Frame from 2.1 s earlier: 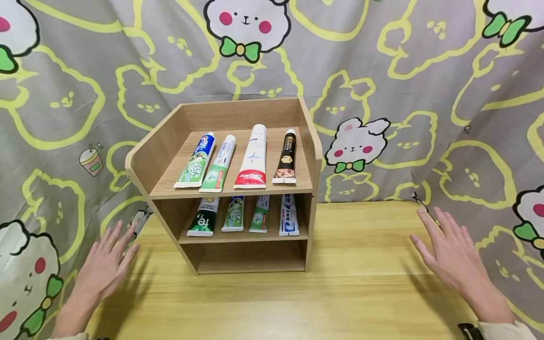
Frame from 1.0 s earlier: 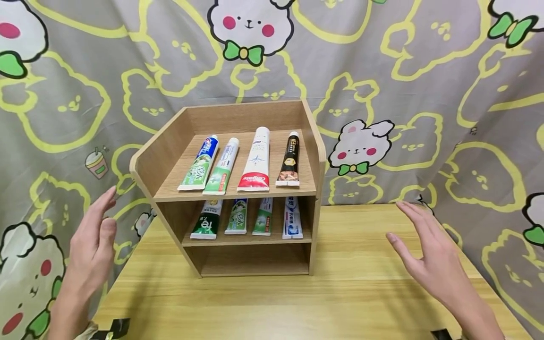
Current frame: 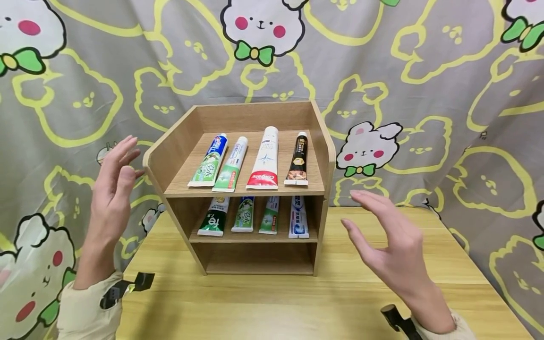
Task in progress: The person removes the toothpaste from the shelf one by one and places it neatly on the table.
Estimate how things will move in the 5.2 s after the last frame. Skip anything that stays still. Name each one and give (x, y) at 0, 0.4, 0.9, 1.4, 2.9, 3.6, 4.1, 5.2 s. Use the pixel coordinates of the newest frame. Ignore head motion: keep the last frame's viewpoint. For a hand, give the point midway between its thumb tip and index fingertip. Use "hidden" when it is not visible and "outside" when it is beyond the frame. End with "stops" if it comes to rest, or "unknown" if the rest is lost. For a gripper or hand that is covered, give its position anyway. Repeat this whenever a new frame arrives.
black toothpaste tube: (299, 159) (299, 159) (299, 159) (299, 156) (290, 159) (288, 155) (290, 163) (306, 172)
left hand: (131, 154) (145, 146) (152, 143) stops
right hand: (351, 210) (316, 196) (284, 179) (281, 166) (288, 164) (282, 173) (286, 189) (305, 209)

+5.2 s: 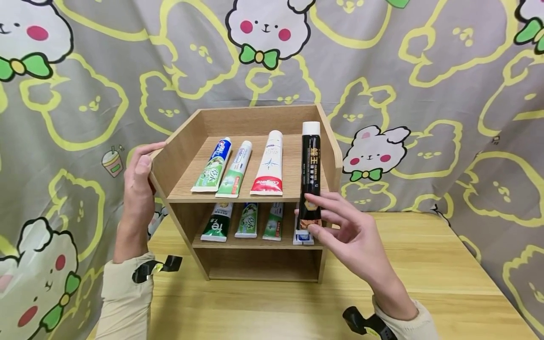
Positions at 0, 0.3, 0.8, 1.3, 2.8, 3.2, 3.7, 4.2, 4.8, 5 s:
black toothpaste tube: (311, 178) (326, 182) (344, 186) (363, 180) (363, 188) (359, 196) (353, 205) (350, 214) (344, 225) (344, 228)
right hand: (310, 215) (323, 219) (339, 230) (358, 223) (365, 211) (361, 215) (358, 222) (354, 229) (349, 237) (348, 240)

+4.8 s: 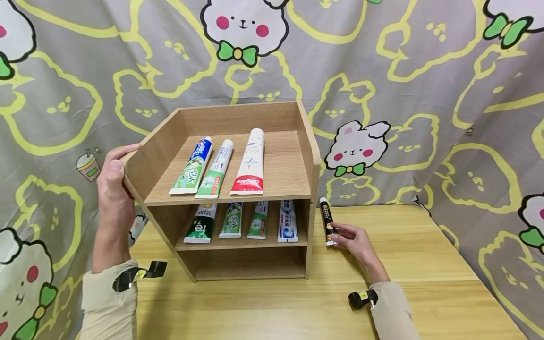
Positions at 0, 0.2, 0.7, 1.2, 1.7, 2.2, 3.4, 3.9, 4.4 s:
black toothpaste tube: (327, 221) (327, 224) (329, 227) (330, 228) (331, 228) (330, 232) stops
right hand: (334, 232) (334, 235) (335, 236) (335, 238) (338, 237) (342, 227) (344, 211) (339, 219) (307, 226)

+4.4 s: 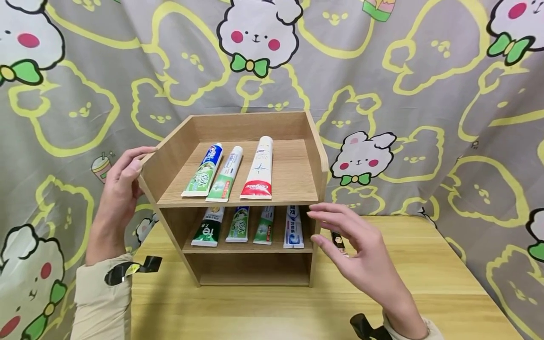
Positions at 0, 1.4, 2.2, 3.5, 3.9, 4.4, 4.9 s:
right hand: (314, 230) (255, 182) (248, 175) (259, 175) (259, 179) (262, 188) (267, 203)

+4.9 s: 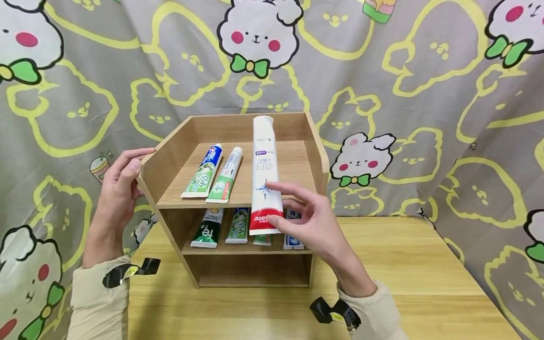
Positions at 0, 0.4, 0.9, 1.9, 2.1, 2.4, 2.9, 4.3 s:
white and red Colgate toothpaste tube: (266, 175) (270, 182) (282, 188) (339, 196) (350, 197) (360, 199) (370, 194) (368, 204)
right hand: (268, 204) (274, 215) (288, 224) (349, 235) (359, 236) (371, 234) (380, 226) (378, 223)

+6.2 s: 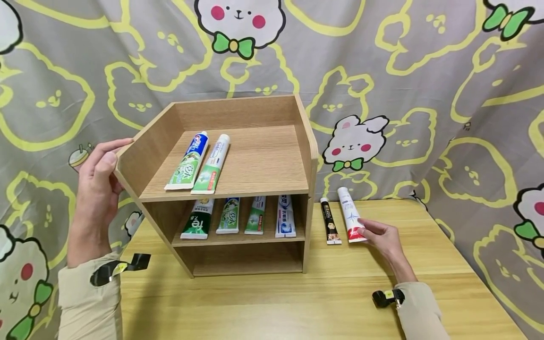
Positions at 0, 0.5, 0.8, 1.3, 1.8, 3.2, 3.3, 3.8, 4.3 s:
right hand: (362, 227) (361, 229) (360, 231) (359, 233) (360, 234) (368, 213) (367, 213) (364, 216) (342, 227)

